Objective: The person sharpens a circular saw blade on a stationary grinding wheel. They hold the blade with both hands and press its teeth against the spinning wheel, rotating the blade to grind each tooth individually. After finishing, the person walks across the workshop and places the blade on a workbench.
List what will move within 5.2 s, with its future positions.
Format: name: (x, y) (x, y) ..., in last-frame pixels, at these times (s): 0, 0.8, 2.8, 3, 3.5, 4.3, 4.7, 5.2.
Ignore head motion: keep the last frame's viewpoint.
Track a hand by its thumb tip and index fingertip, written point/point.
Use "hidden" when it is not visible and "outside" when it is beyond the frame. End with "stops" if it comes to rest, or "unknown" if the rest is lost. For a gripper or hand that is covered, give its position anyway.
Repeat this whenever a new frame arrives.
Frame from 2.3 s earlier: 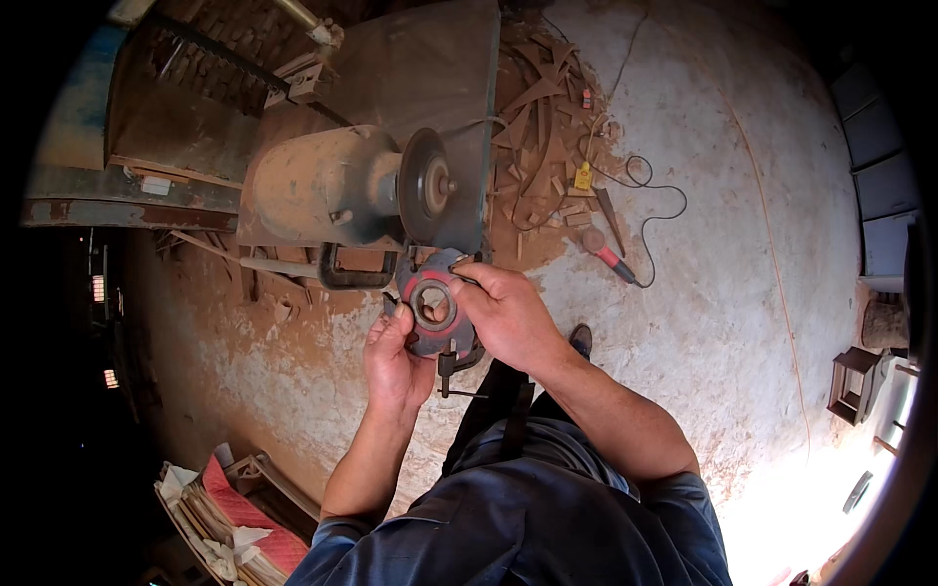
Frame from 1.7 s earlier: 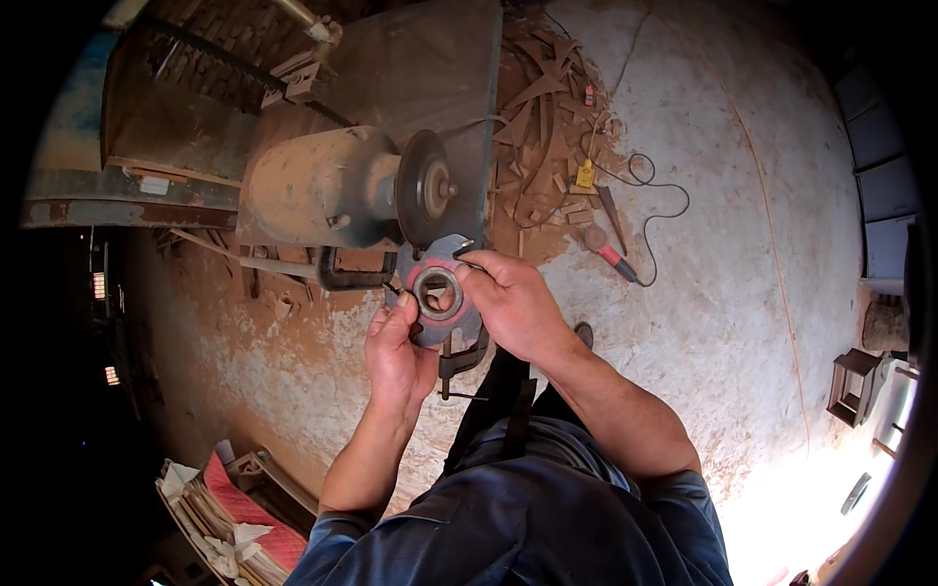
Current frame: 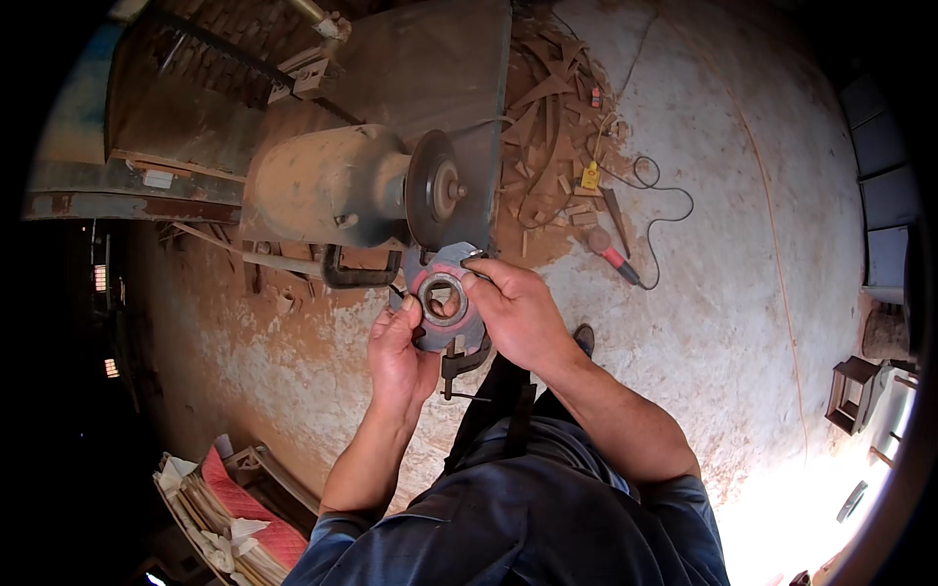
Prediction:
circular saw blade with red ring: (444, 300) (440, 310) (570, 369) (614, 366) (659, 382) (762, 277) (732, 197) (677, 240)
left hand: (411, 299)/(428, 283) (406, 309)/(423, 294) (506, 336)/(528, 315) (549, 364)/(568, 342) (613, 381)/(622, 368) (728, 290)/(727, 290) (712, 225)/(711, 218) (657, 247)/(658, 250)
right hand: (467, 278)/(461, 274) (463, 291)/(460, 284) (598, 359)/(588, 345) (640, 362)/(626, 345) (681, 399)/(674, 373) (773, 280)/(761, 265) (753, 203)/(741, 196) (696, 229)/(681, 232)

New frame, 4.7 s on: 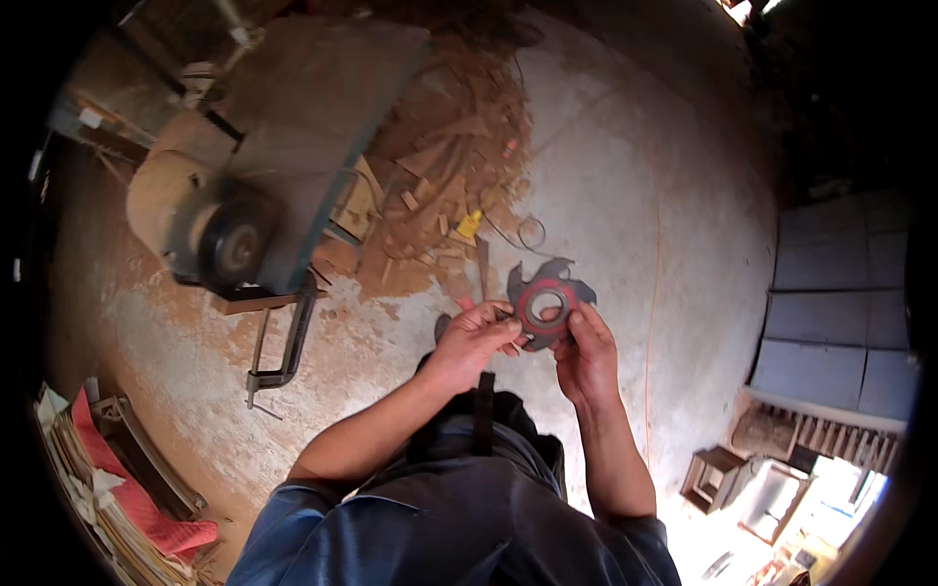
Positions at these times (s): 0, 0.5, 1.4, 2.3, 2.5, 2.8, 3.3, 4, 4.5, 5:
circular saw blade with red ring: (547, 306) (503, 320) (484, 268) (485, 250) (485, 250) (485, 250) (487, 251) (507, 360) (372, 582) (215, 585)
yellow power socket box: (469, 224) (469, 224) (469, 224) (473, 225) (479, 225) (507, 221) (510, 226) (510, 226) (510, 226) hidden
black plug with cord: hidden (454, 228) (454, 228) (459, 231) (464, 232) (413, 227) (458, 226) hidden hidden hidden
left hand: (514, 327)/(520, 318) (479, 322)/(483, 324) (457, 247)/(450, 244) (457, 236)/(457, 228) (461, 230)/(461, 230) (425, 223)/(422, 220) (456, 237)/(452, 230) (503, 385)/(505, 388) (393, 559)/(399, 558) (257, 579)/(244, 574)
right hand: (574, 317)/(563, 306) (525, 315)/(510, 313) (490, 262)/(490, 270) (477, 222)/(473, 225) (483, 221)/(477, 223) (512, 217)/(510, 223) (492, 265)/(495, 271) (518, 358)/(514, 363) (427, 481)/(432, 480) (230, 533)/(249, 554)

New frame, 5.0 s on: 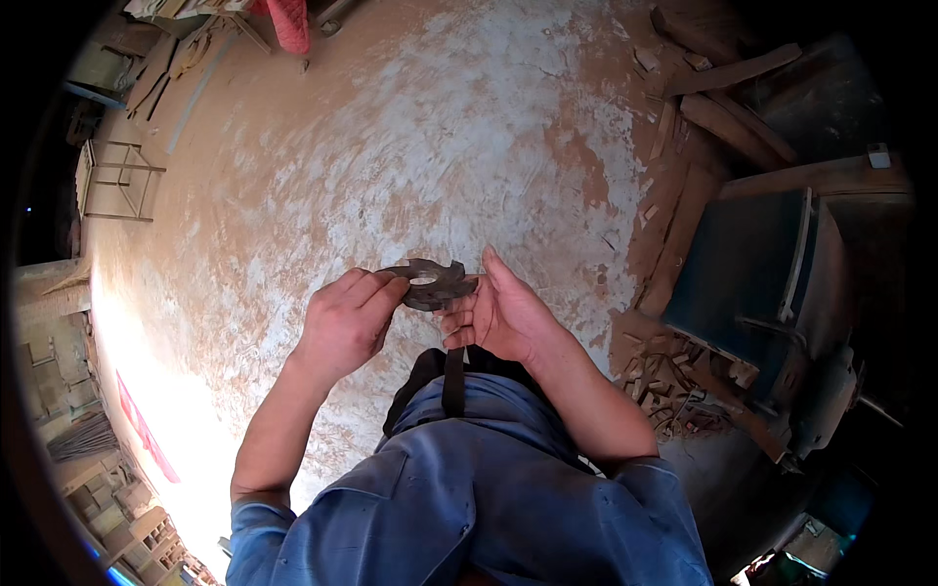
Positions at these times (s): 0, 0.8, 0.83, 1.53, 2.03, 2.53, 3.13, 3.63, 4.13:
circular saw blade with red ring: (427, 283) outside outside outside outside outside outside hidden hidden
left hand: (389, 301)/(403, 280) outside outside outside outside outside outside outside unknown
right hand: (488, 251)/(443, 283) outside outside outside outside outside outside outside outside

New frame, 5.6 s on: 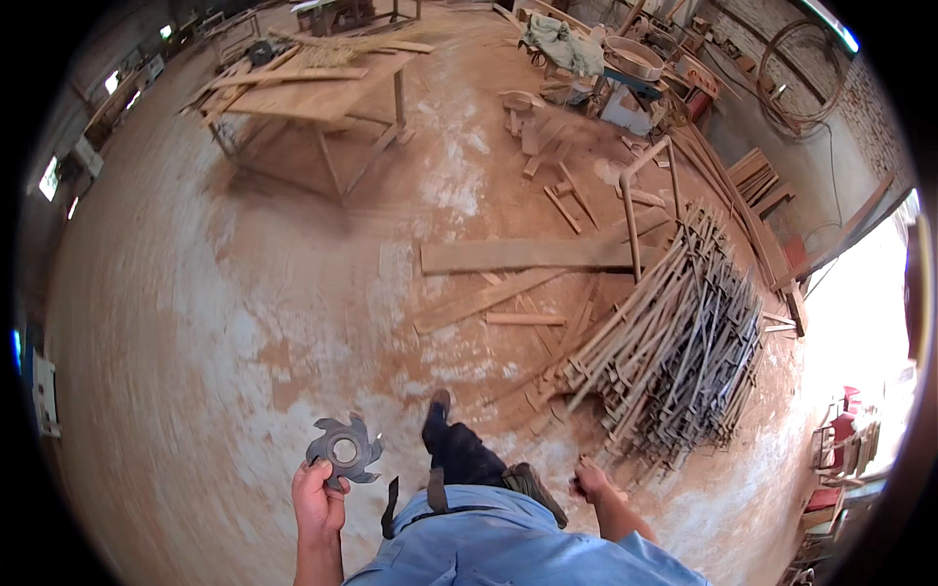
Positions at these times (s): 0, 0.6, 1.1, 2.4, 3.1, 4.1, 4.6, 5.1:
circular saw blade with red ring: (344, 450) (352, 88) outside outside outside outside outside outside
left hand: (325, 462)/(325, 454) (332, 87)/(337, 85) outside outside outside outside outside outside
right hand: (574, 471)/(571, 475) (535, 238)/(530, 244) (539, 114)/(536, 116) (460, 7)/(459, 11) outside outside outside outside

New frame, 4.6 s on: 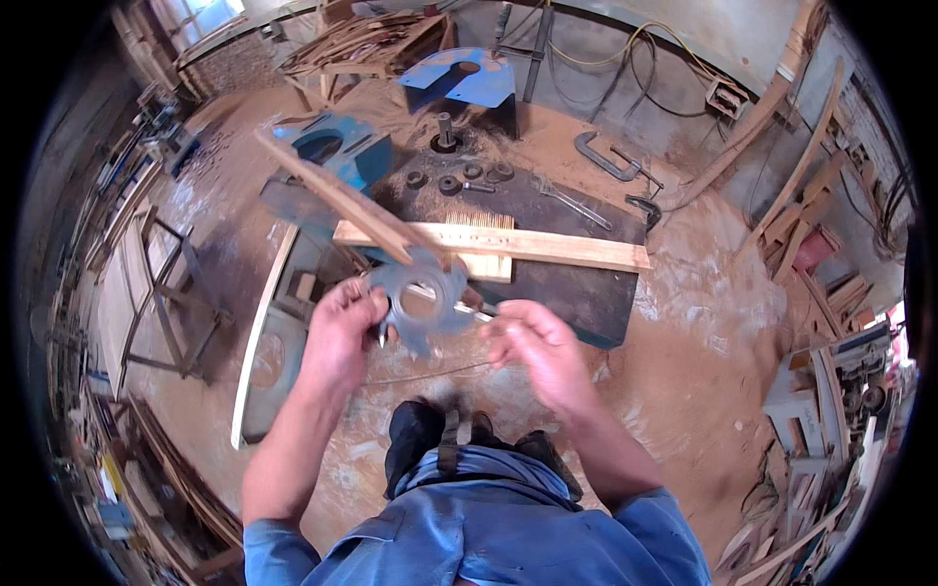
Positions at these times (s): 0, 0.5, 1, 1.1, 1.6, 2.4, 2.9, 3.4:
circular saw blade with red ring: (419, 299) (440, 126) (447, 126) stops
left hand: (383, 293)/(387, 291) (426, 126)/(428, 128) (435, 127)/(438, 127) (435, 127)/(438, 127) (432, 127)/(435, 130) (443, 137)/(443, 113) (438, 134)/(439, 110) (437, 133)/(449, 106)
right hand: (515, 325)/(503, 316) (544, 260)/(538, 253) (532, 256)/(528, 254) (533, 258)/(528, 256) (542, 273)/(536, 271) (540, 293)/(535, 292) (537, 294)/(531, 294) (533, 295)/(528, 294)

